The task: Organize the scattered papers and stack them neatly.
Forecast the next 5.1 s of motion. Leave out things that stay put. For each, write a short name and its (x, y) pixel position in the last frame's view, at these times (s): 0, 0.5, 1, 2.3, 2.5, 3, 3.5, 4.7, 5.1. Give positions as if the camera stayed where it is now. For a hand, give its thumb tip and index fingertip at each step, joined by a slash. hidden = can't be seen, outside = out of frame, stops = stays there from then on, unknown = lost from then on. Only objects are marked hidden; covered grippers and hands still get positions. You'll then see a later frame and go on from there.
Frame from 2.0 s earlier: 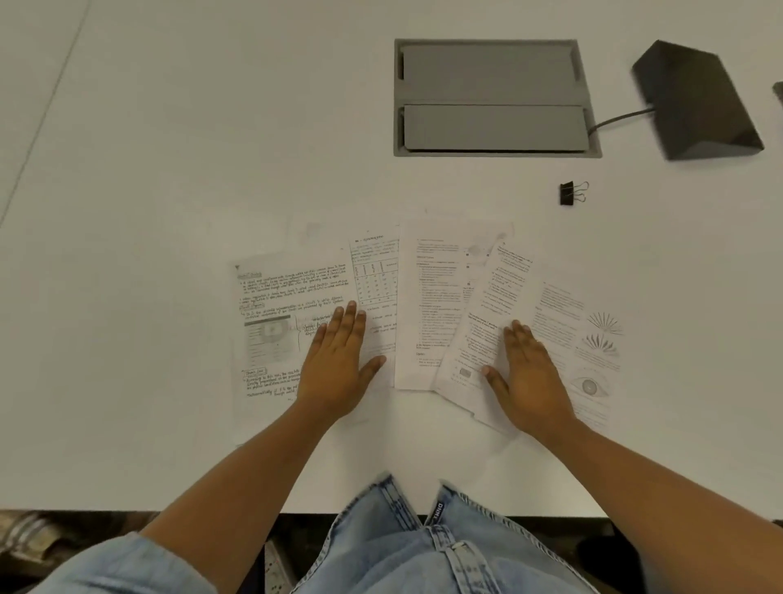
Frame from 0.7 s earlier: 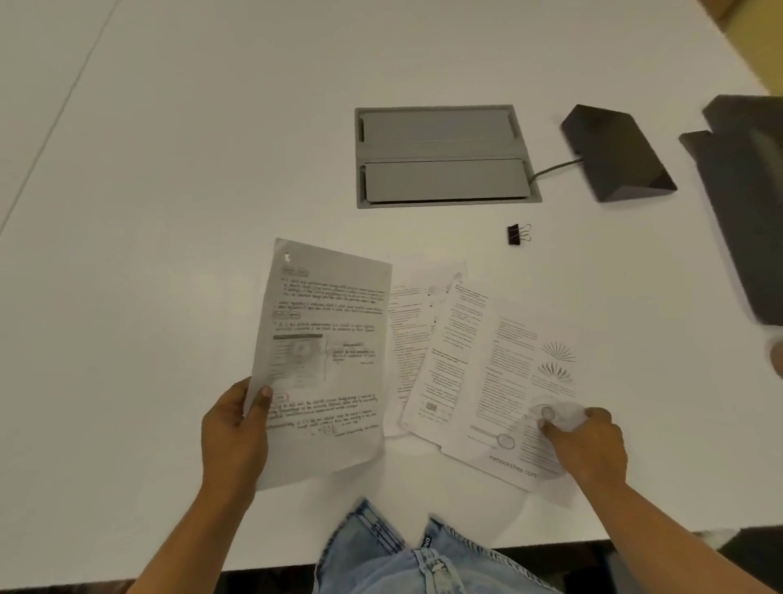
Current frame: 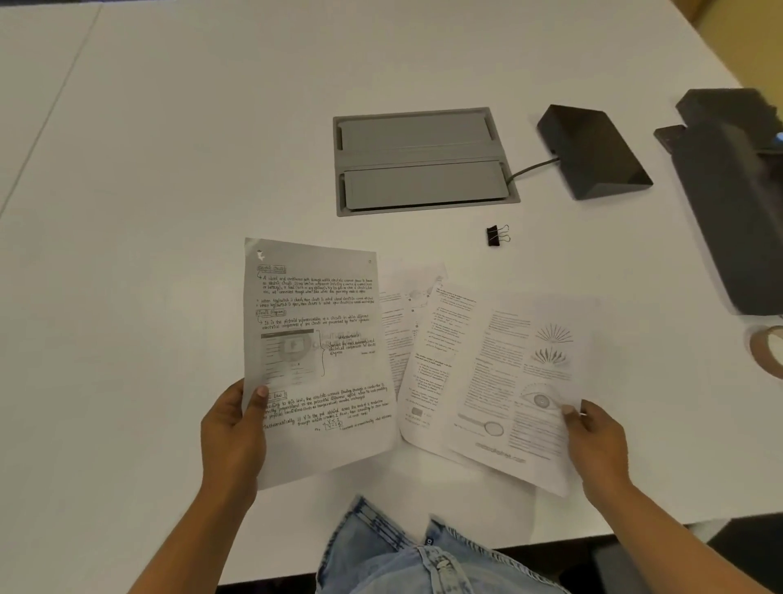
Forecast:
handwritten notes sheet: (318, 358) (351, 358) hidden hidden hidden hidden hidden hidden hidden
sheet with eye diagrams: (524, 389) (468, 367) (419, 381) (329, 389) (307, 393) (260, 407) (266, 410) hidden hidden
printed exam question sheet: (436, 361) (436, 361) (436, 361) (462, 351) (439, 350) (422, 348) (429, 347) (417, 357) (426, 376)
left hand: (261, 386)/(267, 373) (317, 383)/(326, 372) (334, 385)/(351, 373) (269, 405)/(281, 397) (244, 411)/(258, 403) (200, 431)/(214, 424) (204, 434)/(216, 427) (336, 363)/(343, 346) (354, 379)/(360, 364)
right hand: (568, 408)/(558, 421) (529, 383)/(516, 376) (473, 374)/(463, 369) (486, 402)/(496, 412) (476, 398)/(483, 405) (446, 401)/(481, 380) (463, 386)/(474, 399) (463, 408)/(461, 377) (479, 386)/(468, 380)

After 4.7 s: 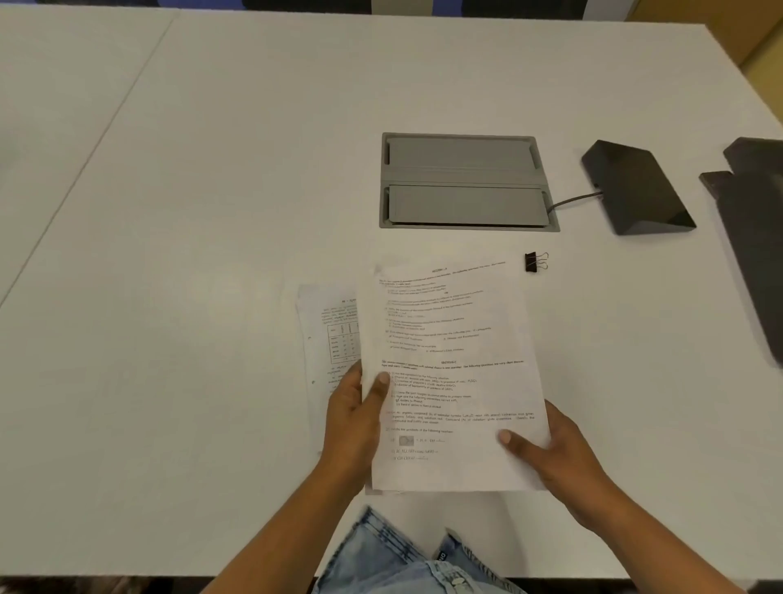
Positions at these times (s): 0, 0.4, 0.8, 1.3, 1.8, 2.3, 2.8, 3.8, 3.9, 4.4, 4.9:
printed exam question sheet: (453, 374) (458, 393) (511, 396) (527, 395) (534, 394) (539, 391) (539, 390) (591, 382) (586, 384) (554, 386) (518, 385)
sheet with small table and text: (333, 349) (333, 349) (356, 359) (357, 361) (396, 363) (401, 360) (406, 359) (387, 379) (386, 393) (377, 402) (383, 380)
sheet with chemistry diagrams: hidden hidden hidden (436, 325) hidden hidden hidden (323, 326) (324, 352) (319, 361) (319, 348)
left hand: (379, 370)/(386, 354) (393, 388)/(399, 374) (354, 412)/(298, 411) (352, 416)/(313, 390) (371, 417)/(361, 407) (380, 402)/(348, 391) (390, 406)/(350, 382) (336, 415)/(321, 402) (342, 419)/(325, 404) (305, 408)/(294, 400) (324, 407)/(304, 393)
right hand: (501, 429)/(499, 398) (513, 409)/(501, 402) (563, 431)/(555, 420) (577, 433)/(569, 421) (584, 432)/(576, 419) (588, 432)/(580, 418) (591, 432)/(584, 418) (637, 430)/(633, 413) (628, 430)/(623, 414) (603, 430)/(598, 415) (567, 424)/(562, 410)

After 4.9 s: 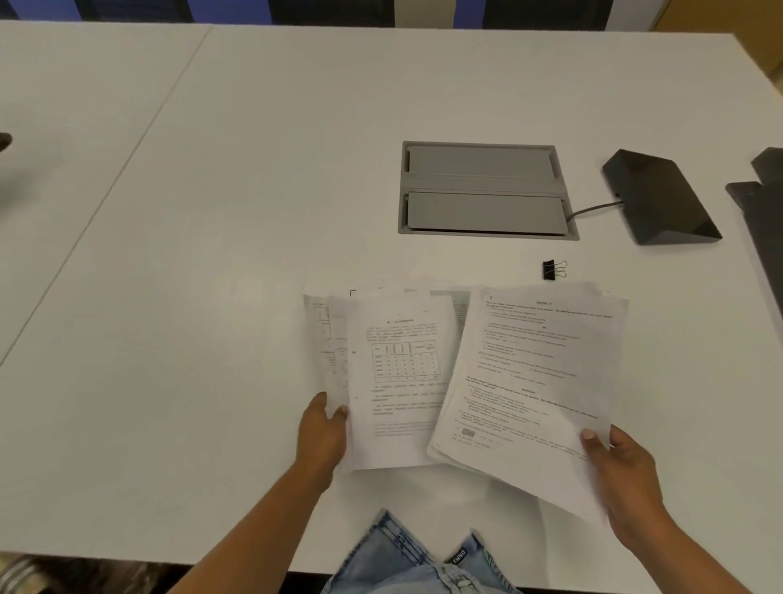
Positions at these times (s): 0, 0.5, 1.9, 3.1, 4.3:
printed exam question sheet: (533, 392) (499, 418) hidden hidden hidden
sheet with chemistry diagrams: (336, 349) (313, 353) (468, 371) (482, 338) (522, 398)
left hand: (340, 406)/(321, 393) (260, 387)/(264, 378) (414, 370)/(415, 349) (441, 353)/(438, 341) (401, 435)/(374, 409)
right hand: (584, 433)/(578, 419) (551, 445)/(542, 437) (540, 378)/(514, 371) (498, 376)/(501, 354) (575, 447)/(567, 429)

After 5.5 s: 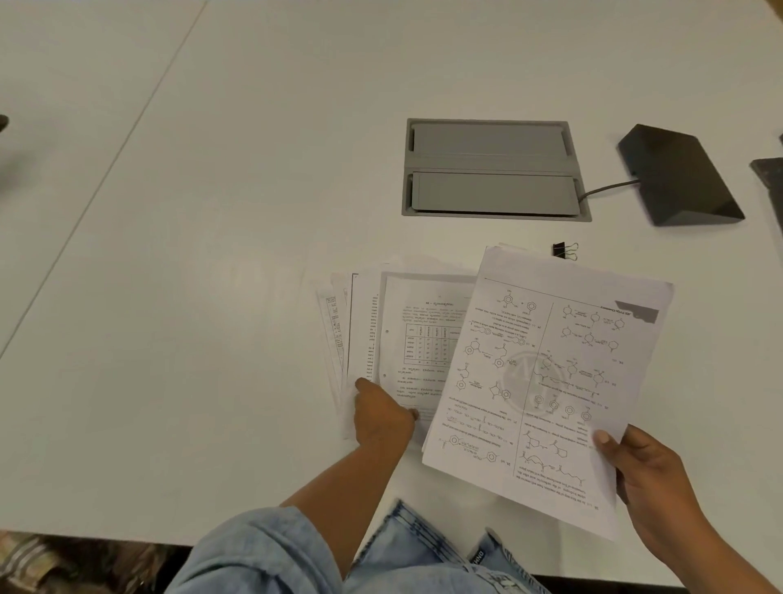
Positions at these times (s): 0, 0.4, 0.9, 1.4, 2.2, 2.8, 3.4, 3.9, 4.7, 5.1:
sheet with chemistry diagrams: (541, 385) (546, 386) (562, 385) (568, 387) hidden hidden hidden hidden hidden hidden
sheet with small table and text: (422, 349) (425, 348) (416, 346) (408, 319) (484, 359) (521, 375) (537, 386) (538, 389) (531, 361) (516, 356)
two-column text sheet: (387, 316) (387, 316) (387, 316) (387, 316) (387, 316) (396, 338) (403, 343) (409, 341) (419, 334) (430, 321)
left hand: (418, 414)/(378, 392) (431, 411)/(376, 389) (367, 364)/(363, 366) (331, 349)/(350, 354) (427, 361)/(429, 346) (386, 366)/(359, 362) (386, 398)/(344, 376) (376, 381)/(373, 386) (396, 379)/(409, 380) (408, 361)/(440, 362)
right hand: (597, 438)/(588, 418) (603, 440)/(595, 420) (620, 440)/(613, 424) (593, 427)/(583, 410) (566, 384)/(539, 378) (576, 408)/(564, 394) (597, 422)/(583, 409) (596, 422)/(583, 411) (592, 399)/(577, 380) (571, 371)/(562, 346)

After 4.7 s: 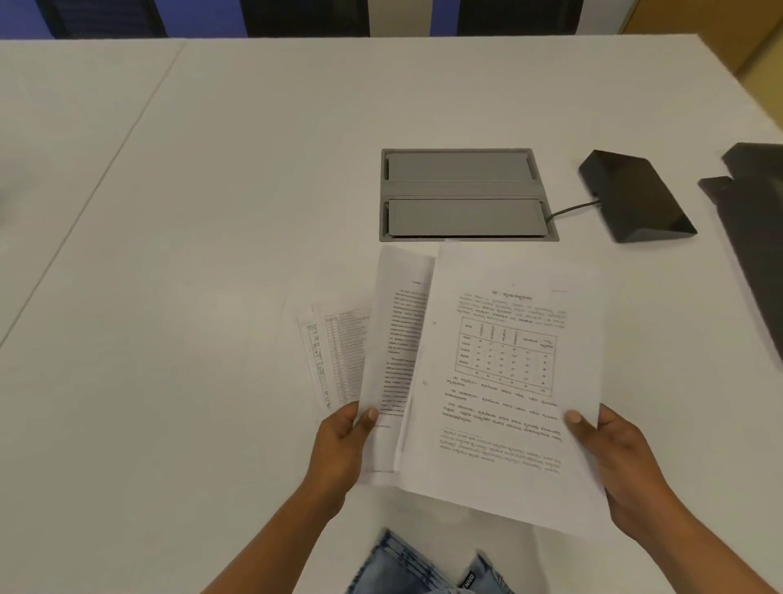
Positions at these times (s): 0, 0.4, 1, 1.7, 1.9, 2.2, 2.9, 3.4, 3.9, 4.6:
sheet with small table and text: (505, 380) (490, 377) (493, 327) (473, 365) (467, 364) (408, 367) (318, 389) (322, 394) (284, 395) (288, 399)
sheet with long tabular list: (346, 355) (346, 355) (346, 355) (346, 355) (346, 355) (346, 355) (346, 355) (453, 379) (483, 355) (458, 314)
left hand: (376, 406)/(389, 405) (386, 387)/(418, 386) (441, 334)/(433, 306) (423, 372)/(420, 353) (414, 376)/(414, 358) (371, 388)/(378, 370) (296, 413)/(294, 399) (298, 420)/(294, 399) (265, 425)/(258, 404) (271, 420)/(267, 405)
right hand: (564, 414)/(550, 396) (542, 388)/(533, 364) (513, 358)/(521, 326) (487, 398)/(489, 368) (497, 404)/(490, 393) (473, 444)/(468, 400) (497, 446)/(529, 426) (490, 408)/(528, 390) (521, 386)/(538, 388) (529, 380)/(515, 366)

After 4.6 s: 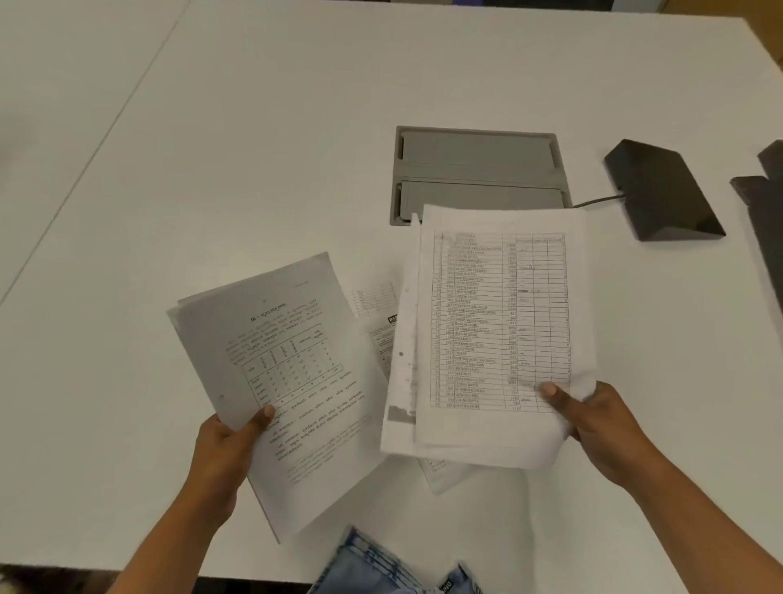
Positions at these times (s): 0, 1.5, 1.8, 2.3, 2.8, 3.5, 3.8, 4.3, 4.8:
sheet with long tabular list: (502, 328) (451, 366) (443, 360) (507, 365) (541, 384) (536, 407) (518, 410) (565, 388) (593, 335)
Banking System printed sheet: (384, 343) (384, 343) (384, 343) (384, 343) (384, 343) (384, 343) (454, 376) (423, 360) (443, 373)
mostly blank sheet with short table: (373, 300) (373, 300) (373, 300) (373, 300) (371, 328) (391, 331) (417, 315) (427, 255) (478, 244)
left hand: (272, 407)/(268, 391) (398, 355)/(382, 321) (385, 353)/(386, 327) (357, 368)/(305, 377) (372, 376)/(322, 367) (394, 375)/(351, 364) (396, 379)/(384, 373) (322, 336)/(325, 358) (343, 301)/(348, 304)
right hand: (545, 384)/(530, 367) (464, 379)/(473, 344) (469, 378)/(468, 355) (555, 394)/(550, 388) (577, 422)/(571, 415) (564, 436)/(564, 425) (545, 427)/(546, 423) (586, 423)/(584, 413) (610, 363)/(607, 355)

